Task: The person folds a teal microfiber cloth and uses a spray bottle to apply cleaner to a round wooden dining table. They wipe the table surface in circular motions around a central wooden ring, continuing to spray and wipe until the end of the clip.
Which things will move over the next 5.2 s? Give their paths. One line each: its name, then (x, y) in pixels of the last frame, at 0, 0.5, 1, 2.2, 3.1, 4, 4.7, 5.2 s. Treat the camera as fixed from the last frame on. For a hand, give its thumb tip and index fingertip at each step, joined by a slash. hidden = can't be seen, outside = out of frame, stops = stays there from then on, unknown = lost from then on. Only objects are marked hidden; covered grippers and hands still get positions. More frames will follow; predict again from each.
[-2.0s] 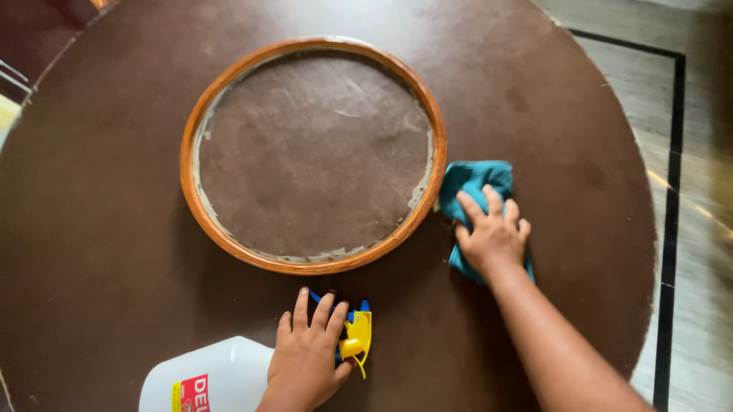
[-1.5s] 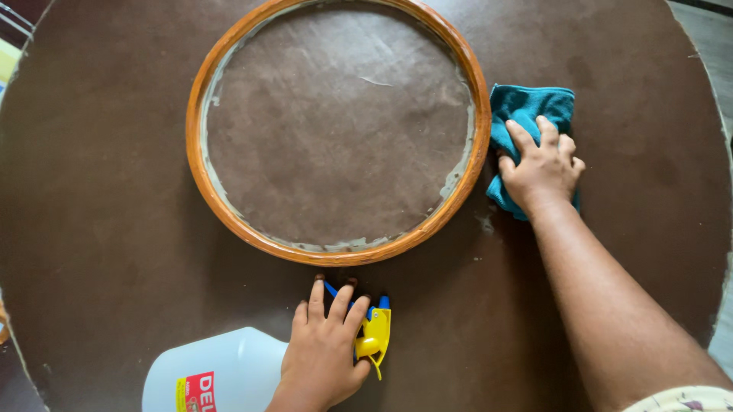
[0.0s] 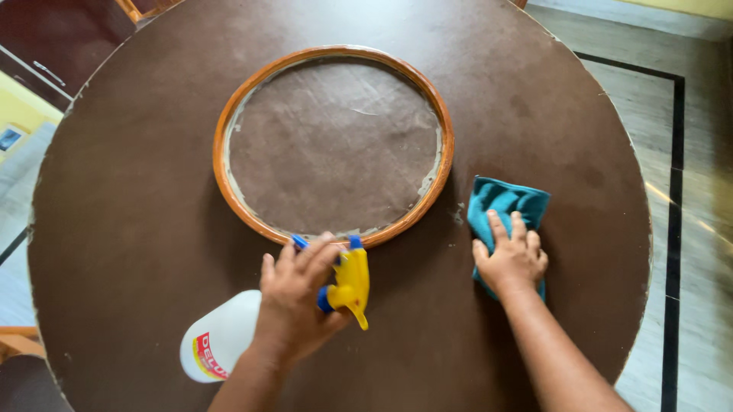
teal microfiber cloth: (507, 227) (439, 265) (358, 332) (511, 260) (483, 300) outside (522, 341) (510, 349)
white spray bottle with yellow and blue trigger: (266, 318) (232, 329) (223, 339) (209, 339) (199, 370) (240, 403) (253, 406) (247, 408)
left hand: (348, 312)/(338, 243) (254, 298)/(198, 251) (242, 303)/(171, 256) (220, 314)/(155, 266) (202, 345)/(119, 307) (246, 382)/(170, 336) (256, 384)/(180, 345) (257, 386)/(190, 336)
right hand: (476, 244)/(493, 213) (412, 291)/(418, 252) (342, 377)/(325, 336) (494, 281)/(503, 244) (458, 329)/(477, 285) outside (524, 375)/(522, 336) (505, 396)/(524, 353)

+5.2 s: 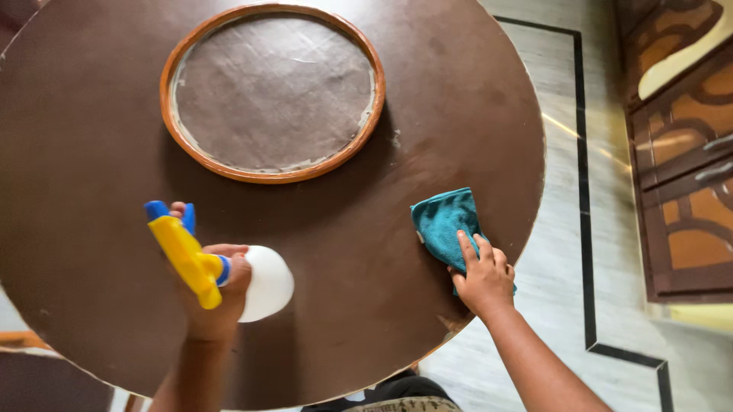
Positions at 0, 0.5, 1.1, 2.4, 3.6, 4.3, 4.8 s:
teal microfiber cloth: (451, 235) (410, 262) (384, 280) (393, 286) (322, 304) (390, 262) (476, 221)
white spray bottle with yellow and blue trigger: (237, 275) (226, 260) (224, 265) (223, 267) (223, 269) (225, 280) (240, 325)
left hand: (242, 259)/(178, 219) (245, 245)/(186, 193) (247, 255)/(199, 192) (246, 257)/(196, 193) (243, 254)/(192, 195) (241, 266)/(190, 216) (257, 315)/(205, 264)
right hand: (452, 272)/(461, 234) (403, 305)/(413, 264) (369, 318)/(377, 278) (392, 328)/(393, 290) (305, 354)/(319, 306) (397, 308)/(402, 264) (467, 249)/(490, 211)

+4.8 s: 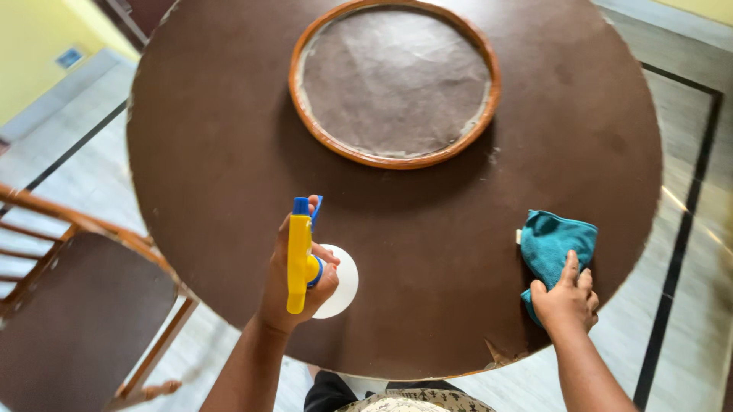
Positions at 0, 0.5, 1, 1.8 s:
teal microfiber cloth: (555, 257) (451, 243) (394, 286) (523, 218)
white spray bottle with yellow and blue trigger: (318, 272) (326, 306) stops
left hand: (333, 269)/(307, 209) (340, 299)/(300, 238) (342, 303)/(298, 243) (342, 304)/(300, 247)
right hand: (536, 282)/(575, 252) (440, 282)/(452, 234) (409, 322)/(393, 287) (511, 245)/(538, 209)

